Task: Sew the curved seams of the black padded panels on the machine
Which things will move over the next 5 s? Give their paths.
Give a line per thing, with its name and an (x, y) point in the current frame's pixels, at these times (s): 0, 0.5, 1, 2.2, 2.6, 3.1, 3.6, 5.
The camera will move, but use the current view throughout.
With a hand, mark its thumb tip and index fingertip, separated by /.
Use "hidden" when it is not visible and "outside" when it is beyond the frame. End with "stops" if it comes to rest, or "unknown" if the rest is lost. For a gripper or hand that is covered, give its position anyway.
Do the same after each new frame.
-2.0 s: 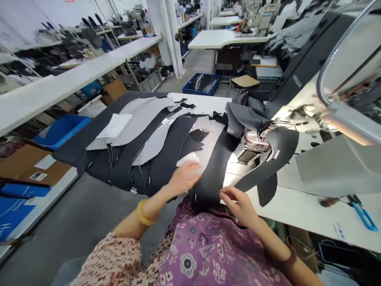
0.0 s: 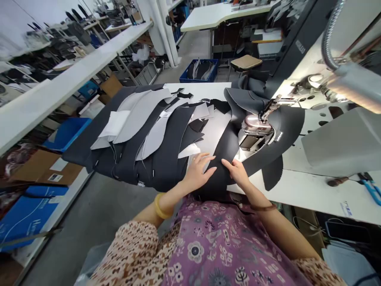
black and grey padded panel: (218, 157) (215, 163) (213, 171) (209, 164) (248, 167) (245, 167) (253, 162) (252, 163)
left hand: (211, 166)/(210, 157) (188, 145)/(187, 148) (196, 167)/(192, 158) (228, 126)/(223, 126) (235, 117)/(230, 128) (252, 140)/(261, 132) (255, 130)/(265, 125) (253, 130)/(265, 127)
right hand: (222, 159)/(228, 165) (211, 188)/(215, 198) (226, 167)/(224, 166) (238, 161)/(240, 159) (269, 133)/(265, 132) (261, 132)/(260, 131) (276, 119)/(285, 126) (276, 116)/(282, 123)

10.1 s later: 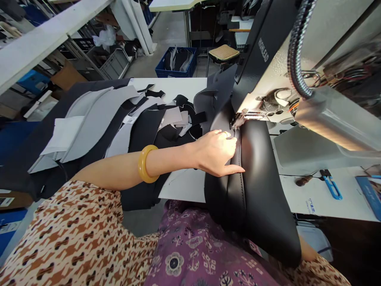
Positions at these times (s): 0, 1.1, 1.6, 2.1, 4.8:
black and grey padded panel: (249, 171) (246, 156) (245, 148) (248, 143) (247, 90)
left hand: (243, 171)/(228, 151) (240, 167)/(230, 147) (227, 161)/(230, 150) (222, 141)/(231, 139) (137, 168)/(137, 156)

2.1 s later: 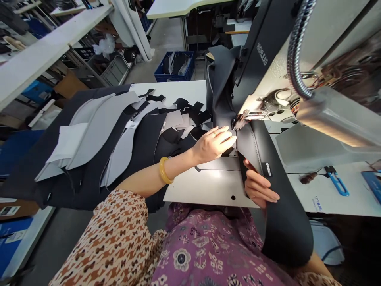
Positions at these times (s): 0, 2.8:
black and grey padded panel: (250, 143) (246, 90)
left hand: (225, 142)/(234, 140) (141, 172)/(141, 160)
right hand: (255, 166)/(249, 164) (216, 172)/(212, 172)

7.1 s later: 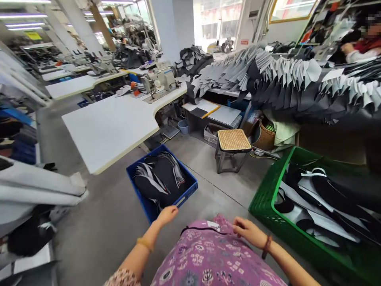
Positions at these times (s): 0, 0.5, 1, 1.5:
stool with woven seat: (233, 141) (233, 141) (234, 139) (228, 123)
left hand: (180, 211)/(178, 212) (206, 152)/(205, 155) (221, 143)/(221, 147) (192, 124)/(190, 126)
right hand: (230, 227)/(235, 232) (232, 149)/(234, 153) unknown

